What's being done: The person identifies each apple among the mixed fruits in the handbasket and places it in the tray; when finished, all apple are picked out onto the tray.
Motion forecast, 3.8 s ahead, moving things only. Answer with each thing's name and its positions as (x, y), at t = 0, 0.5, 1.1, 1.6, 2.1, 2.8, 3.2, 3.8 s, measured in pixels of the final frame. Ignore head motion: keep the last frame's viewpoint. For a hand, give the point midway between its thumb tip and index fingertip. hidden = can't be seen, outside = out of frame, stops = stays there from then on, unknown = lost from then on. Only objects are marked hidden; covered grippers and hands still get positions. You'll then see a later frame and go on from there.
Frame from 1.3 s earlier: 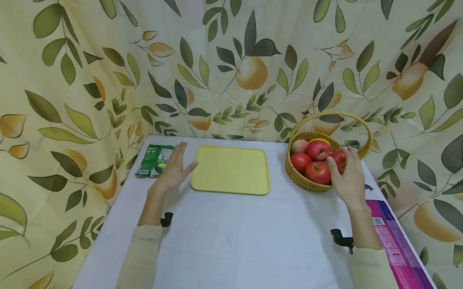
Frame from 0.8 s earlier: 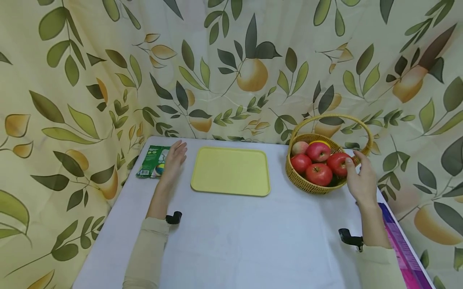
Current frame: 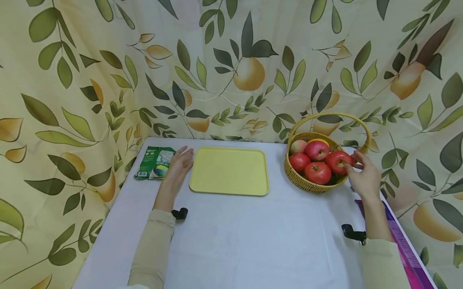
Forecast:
red apple: (339, 162) (337, 163) (338, 163) (339, 164) (339, 165) (341, 167) (335, 159) (305, 146)
right hand: (359, 156) (354, 157) (356, 156) (359, 155) (357, 157) (363, 159) (354, 150) (325, 138)

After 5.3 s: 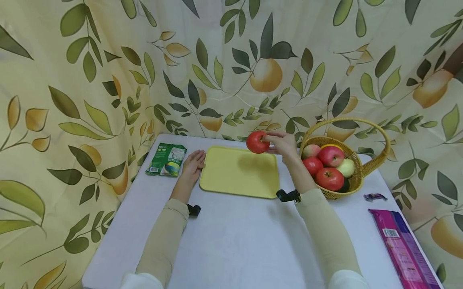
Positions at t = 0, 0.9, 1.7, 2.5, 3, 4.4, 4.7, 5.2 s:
red apple: (258, 142) (234, 145) (223, 152) stops
right hand: (272, 135) (247, 138) (236, 145) (245, 143) (270, 133) (336, 152) (345, 158) (347, 169)

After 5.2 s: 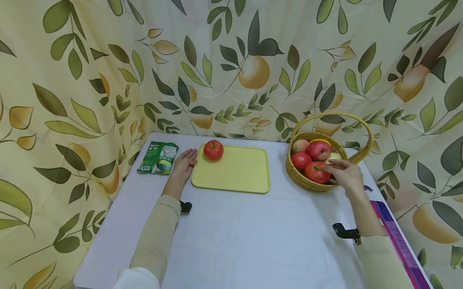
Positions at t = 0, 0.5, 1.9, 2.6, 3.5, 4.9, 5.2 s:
red apple: (317, 172) (317, 172) (304, 159) (288, 150) (263, 146) (245, 151) (242, 151)
right hand: (333, 162) (331, 163) (319, 149) (302, 141) (277, 138) (257, 143) (254, 144)

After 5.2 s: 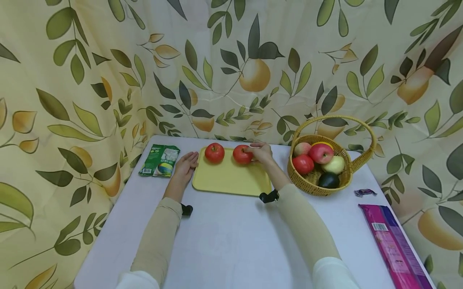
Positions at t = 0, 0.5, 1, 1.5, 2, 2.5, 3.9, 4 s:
right hand: (255, 147) (261, 147) (273, 142) (291, 139) (312, 135) (329, 135) (334, 145) (332, 145)

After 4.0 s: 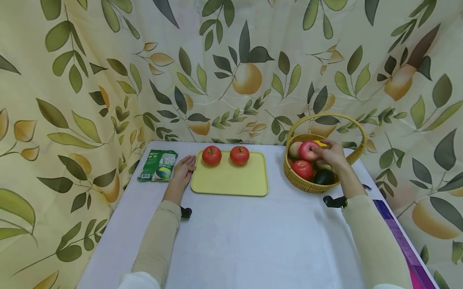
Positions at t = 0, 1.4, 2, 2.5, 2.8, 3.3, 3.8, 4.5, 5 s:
pink apple: (310, 151) (298, 146) (275, 146) (257, 148) (245, 151) (231, 157) (219, 163) (212, 172) (211, 175)
right hand: (325, 143) (313, 138) (291, 139) (271, 141) (259, 144) (243, 150) (232, 155) (223, 164) (225, 166)

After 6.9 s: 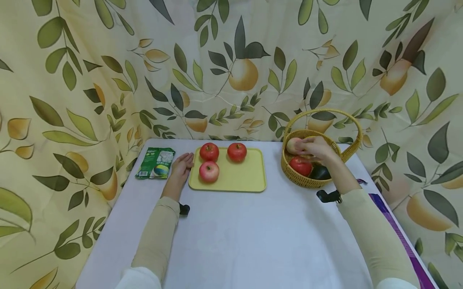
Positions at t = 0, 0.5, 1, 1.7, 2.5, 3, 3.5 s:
red apple: (301, 166) (301, 166) (300, 166) (297, 158) stops
right hand: (305, 144) (308, 154) (306, 161) (311, 146) stops

